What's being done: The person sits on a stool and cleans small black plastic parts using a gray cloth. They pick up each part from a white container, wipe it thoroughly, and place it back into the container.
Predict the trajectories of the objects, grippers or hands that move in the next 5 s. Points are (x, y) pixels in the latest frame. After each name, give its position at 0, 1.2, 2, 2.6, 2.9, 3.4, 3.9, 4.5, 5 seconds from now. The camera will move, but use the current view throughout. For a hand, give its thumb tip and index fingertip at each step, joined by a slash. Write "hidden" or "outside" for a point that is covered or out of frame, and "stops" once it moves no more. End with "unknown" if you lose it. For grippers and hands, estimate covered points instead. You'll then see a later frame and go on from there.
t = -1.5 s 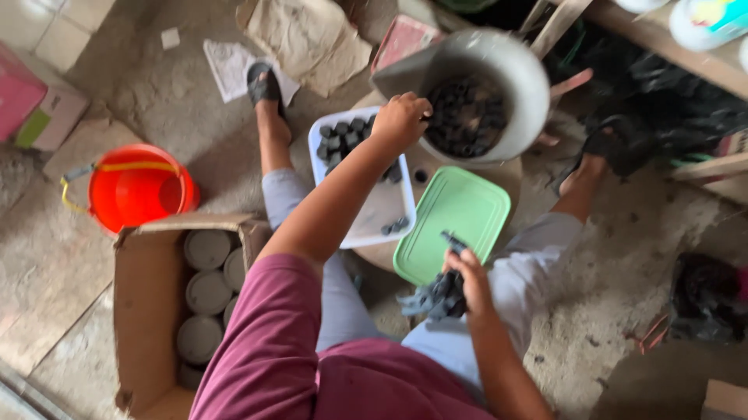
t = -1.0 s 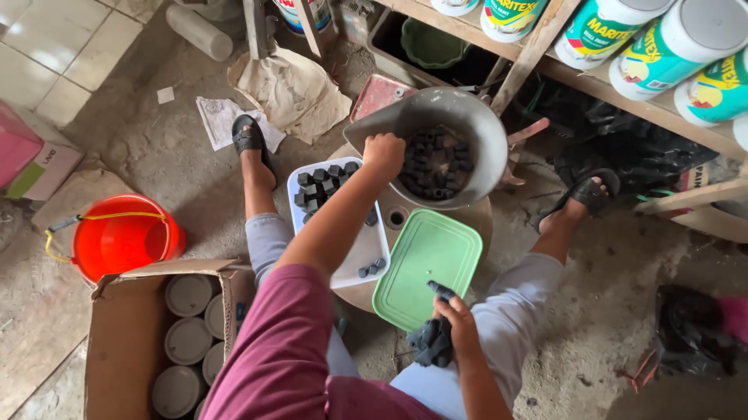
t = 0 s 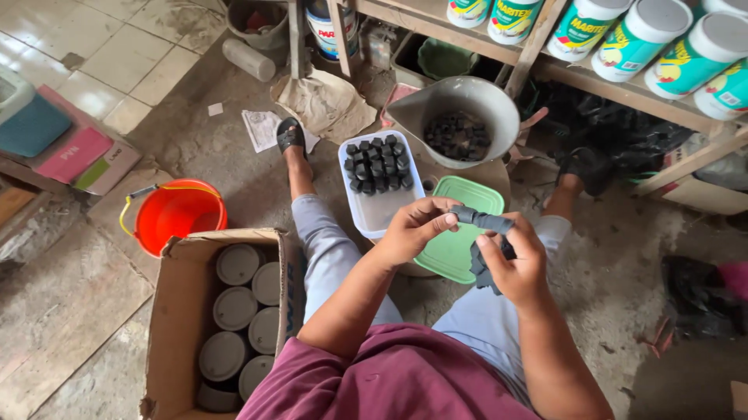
gray cloth: (489, 253) (485, 250) (456, 228) (452, 265) (457, 249) (455, 235) (468, 259) (467, 234) (461, 230)
small black plastic part: (462, 213) (455, 214) (441, 222) (453, 229) (453, 229) (441, 232) (453, 238) (452, 235) (446, 230)
left hand: (455, 220)/(459, 205) (449, 223)/(445, 215) (435, 216)/(434, 220) (448, 230)/(452, 227) (455, 241)/(449, 221) (449, 242)/(438, 230) (448, 244)/(447, 232) (445, 237)/(448, 236) (447, 236)/(446, 232)
right hand: (477, 234)/(481, 227) (473, 252)/(479, 250) (450, 236)/(448, 225) (452, 241)/(450, 220) (451, 238)/(458, 226) (445, 242)/(441, 224) (458, 252)/(462, 227) (446, 239)/(456, 223) (442, 232)/(450, 218)

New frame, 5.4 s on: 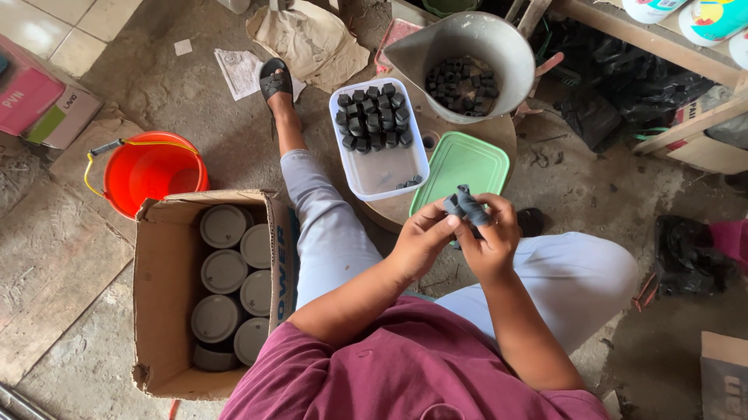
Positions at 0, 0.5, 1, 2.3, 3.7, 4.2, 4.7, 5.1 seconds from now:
gray cloth: (471, 210) (466, 213) (463, 215) (458, 230) (464, 232) (483, 210) (472, 192) (471, 189)
small black plastic part: (451, 207) (448, 209) (444, 204) (437, 199) (407, 169) (370, 171) (381, 196) (384, 196)
left hand: (458, 218)/(462, 200) (457, 224)/(441, 203) (453, 216)/(444, 199) (442, 213)/(420, 189) (420, 191)/(415, 168) (378, 197)/(377, 185) (372, 212)/(380, 211) (374, 210)/(386, 205)
right hand: (451, 213)/(461, 198) (446, 220)/(455, 199) (450, 222)/(463, 228) (444, 234)/(458, 239) (457, 208)/(465, 200) (474, 187)/(474, 185) (463, 182)/(466, 176) (463, 180)/(466, 175)

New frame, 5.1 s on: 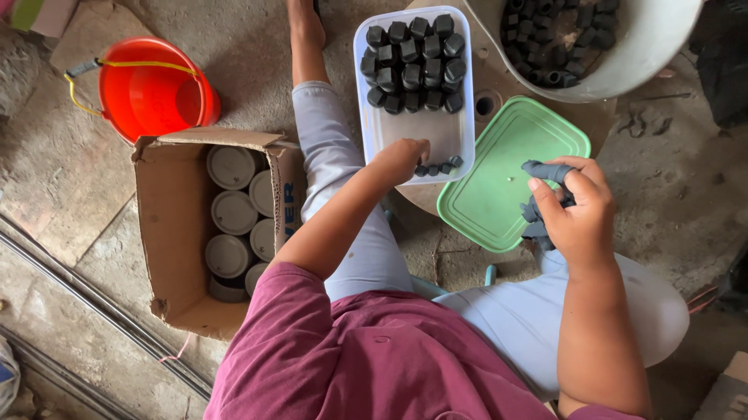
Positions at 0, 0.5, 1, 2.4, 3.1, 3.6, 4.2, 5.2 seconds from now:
gray cloth: (542, 201) (528, 200) (482, 167) (570, 201) (568, 409) (561, 379) (569, 419) (643, 370)
small black plastic part: hidden hidden hidden (567, 84) (542, 302) (569, 349) (591, 326) (587, 303)
left hand: (407, 165)/(423, 160) (445, 122)/(449, 106) (488, 55)/(480, 37) (562, 84)/(570, 59) (549, 322)/(542, 284) (567, 372)/(557, 301) (593, 354)/(600, 316) (567, 310)/(595, 287)
right hand: (535, 185)/(542, 179) (514, 177)/(529, 172) (474, 186)/(483, 185) (558, 179)/(577, 170) (534, 396)/(551, 371) (564, 365)/(563, 329) (625, 394)/(592, 350) (660, 355)/(655, 345)

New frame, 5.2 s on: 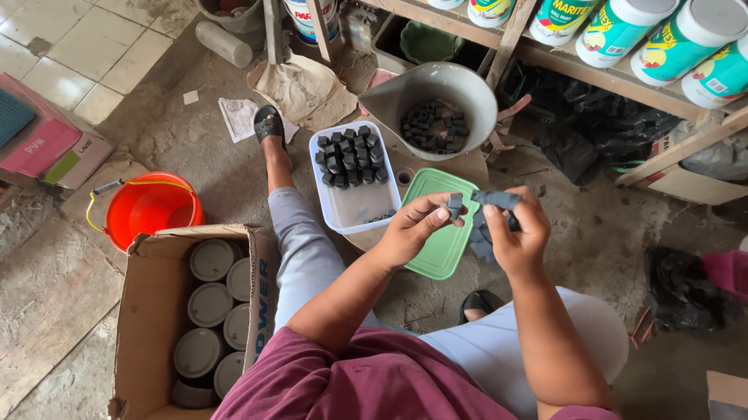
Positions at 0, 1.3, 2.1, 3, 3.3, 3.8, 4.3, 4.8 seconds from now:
gray cloth: (489, 223) (482, 229) (447, 209) (470, 214) (457, 207) (455, 221) (459, 219) (458, 227)
small black plastic part: (455, 204) (446, 208) (435, 207) (436, 196) (440, 203) (444, 207) (441, 206) (443, 215)
left hand: (444, 210)/(456, 195) (450, 224)/(424, 188) (445, 216)/(416, 198) (430, 196)/(429, 184) (440, 206)/(435, 201) (443, 215)/(441, 193) (436, 205)/(440, 196) (449, 228)/(444, 217)
right hand: (487, 203)/(488, 205) (478, 225)/(489, 232) (434, 225)/(443, 214) (455, 214)/(463, 200) (439, 216)/(452, 205) (440, 216)/(454, 205) (439, 218)/(454, 204) (445, 219)/(455, 211)

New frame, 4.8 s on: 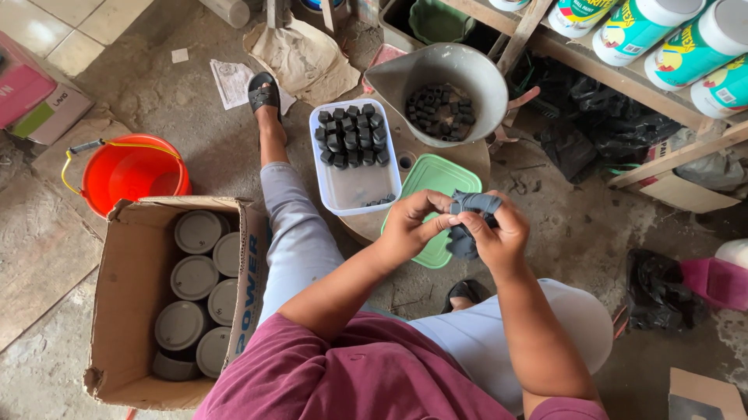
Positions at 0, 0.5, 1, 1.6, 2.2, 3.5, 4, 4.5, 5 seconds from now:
gray cloth: (469, 222) (469, 218) (471, 210) (469, 207) (474, 217) (460, 212) (445, 214) (444, 213) (432, 225)
small black plastic part: (455, 208) (455, 202) (452, 201) (451, 200) (451, 197) (371, 170) (362, 200) (357, 219) (349, 213)
left hand: (460, 222)/(455, 210) (458, 210)/(456, 194) (451, 204)/(454, 198) (449, 198)/(453, 197) (438, 188)/(451, 186) (379, 185)/(375, 174) (354, 217)/(355, 220) (349, 220)/(362, 216) (413, 154)/(413, 146)
right hand: (457, 212)/(466, 205) (454, 211)/(466, 195) (447, 213)/(468, 211) (447, 207)/(465, 203) (457, 213)/(469, 208) (450, 227)/(454, 212) (439, 225)/(440, 212) (439, 225)/(439, 214) (428, 241)/(440, 242)

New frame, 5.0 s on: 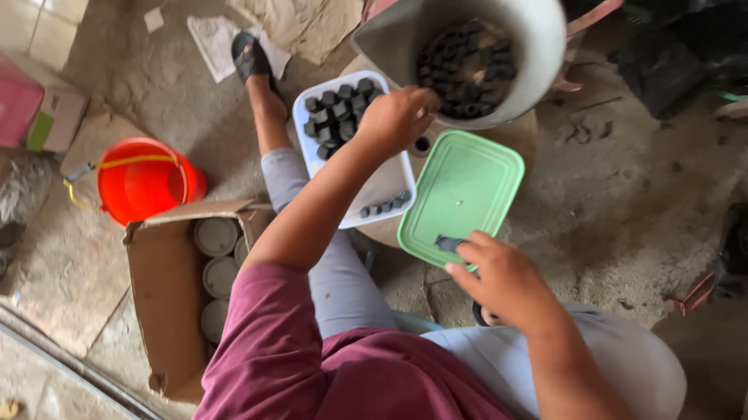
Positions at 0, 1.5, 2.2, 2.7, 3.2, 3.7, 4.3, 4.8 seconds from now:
gray cloth: (456, 246) (539, 257) (501, 287) (501, 275) (492, 276) (507, 273) (508, 265) (505, 281)
small black plastic part: hidden (503, 233) (480, 242) (481, 237) (473, 234) (485, 242) (487, 245) (478, 246)
left hand: (430, 120)/(428, 108) (483, 238)/(501, 202) (469, 248)/(476, 237) (463, 242)/(476, 229) (462, 236)/(471, 225) (453, 237)/(469, 234) (464, 245)/(467, 242) (461, 252)/(480, 237)
right hand: (451, 271)/(467, 269) (487, 265)/(528, 233) (477, 293)/(486, 278) (472, 283)/(487, 268) (470, 271)/(481, 275) (481, 275)/(494, 257) (477, 266)/(494, 261) (485, 280)/(493, 273)

